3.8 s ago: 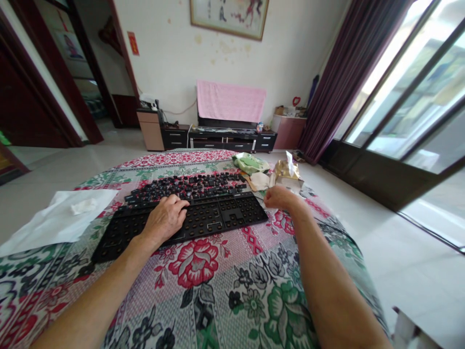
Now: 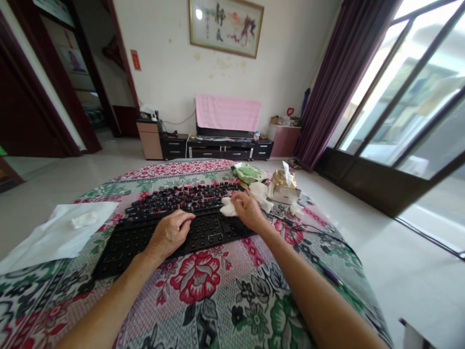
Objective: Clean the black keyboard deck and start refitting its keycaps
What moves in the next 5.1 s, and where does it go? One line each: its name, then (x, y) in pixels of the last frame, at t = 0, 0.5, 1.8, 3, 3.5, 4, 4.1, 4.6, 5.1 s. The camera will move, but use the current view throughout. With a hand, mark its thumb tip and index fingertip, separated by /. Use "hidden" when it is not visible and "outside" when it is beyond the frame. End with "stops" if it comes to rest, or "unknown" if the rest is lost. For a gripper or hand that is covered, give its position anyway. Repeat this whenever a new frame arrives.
crumpled white tissue: (228, 207) (218, 212) (227, 206) (237, 210) (239, 212) (244, 209) (248, 199) (247, 209) (252, 204)
left hand: (189, 220)/(195, 219) (182, 221)/(186, 218) stops
right hand: (238, 201)/(232, 201) (226, 215)/(222, 217) (237, 208)/(232, 207) (246, 206)/(243, 209) (248, 210)/(246, 210) (252, 206)/(249, 208) (256, 201)/(251, 199) (253, 209)/(252, 210) (259, 205)/(254, 203)

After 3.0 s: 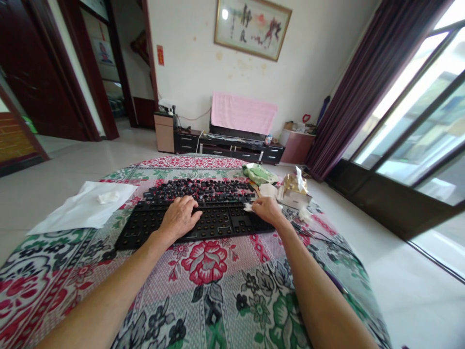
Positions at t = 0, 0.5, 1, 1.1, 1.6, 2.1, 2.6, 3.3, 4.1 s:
crumpled white tissue: (248, 207) (250, 209) (254, 207) (260, 197) (257, 207) (262, 202) (260, 208) (270, 195) (263, 198)
right hand: (256, 205)/(253, 207) (258, 209)/(255, 209) (261, 206)/(258, 207) (266, 201)/(262, 199) (262, 209)/(260, 210) (269, 205)/(263, 203) (266, 210)/(262, 210) (274, 196)/(269, 197) (270, 200)/(265, 198)

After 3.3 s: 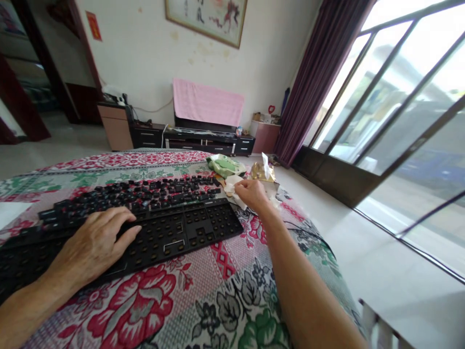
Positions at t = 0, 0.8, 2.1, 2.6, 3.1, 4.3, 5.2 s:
crumpled white tissue: (234, 188) (226, 193) (206, 217) (221, 211) (214, 222) (226, 231) (207, 210)
left hand: (138, 228)/(135, 221) (135, 229)/(129, 224) (129, 226)/(131, 222) stops
right hand: (239, 189)/(234, 190) (234, 194)/(229, 193) (219, 218)/(209, 222) (230, 211)/(224, 214) (227, 220)/(221, 225) (234, 227)/(230, 233) (220, 212)/(212, 213)

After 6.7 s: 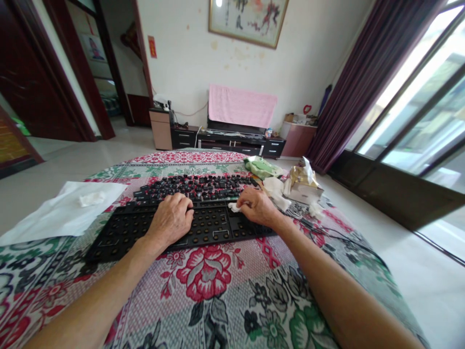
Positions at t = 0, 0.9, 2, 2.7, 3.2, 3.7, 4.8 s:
crumpled white tissue: (233, 207) (234, 213) (220, 210) (214, 211) (214, 202) (202, 194) (194, 205)
left hand: (191, 210)/(190, 209) (190, 210)/(190, 208) (181, 209)/(190, 209) (174, 210)/(182, 210) (174, 209)/(181, 210) (199, 198)/(201, 193) (190, 200)/(190, 209)
right hand: (245, 205)/(238, 209) (247, 211)/(239, 215) (234, 214)/(224, 212) (222, 207)/(218, 209) (223, 203)/(217, 204) (203, 202)/(199, 200) (215, 208)/(209, 205)

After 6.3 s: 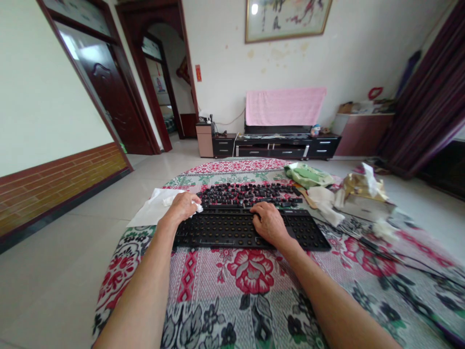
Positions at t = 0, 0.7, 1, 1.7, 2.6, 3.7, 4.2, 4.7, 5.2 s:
crumpled white tissue: (198, 207) (197, 207) (205, 203) (201, 203) (198, 207) (190, 208) (191, 211) (192, 215) (208, 218)

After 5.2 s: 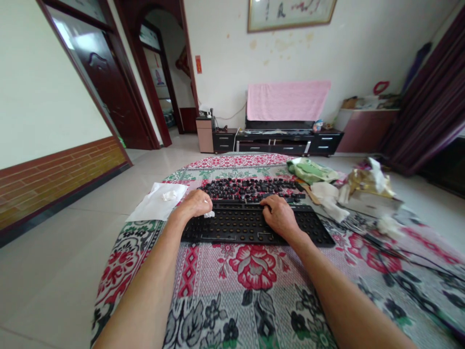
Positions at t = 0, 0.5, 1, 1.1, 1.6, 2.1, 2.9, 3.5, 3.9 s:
crumpled white tissue: (209, 213) (225, 215) (236, 208) (246, 212) (256, 219) (256, 222) (248, 226) (240, 220) (251, 223)
left hand: (210, 210)/(214, 209) (225, 211)/(227, 211) (236, 208)/(238, 204) (243, 211)/(246, 209) (251, 217)/(254, 216) (250, 219)/(259, 220) (242, 220)/(251, 224) (242, 225)/(248, 224) (247, 223)/(252, 225)

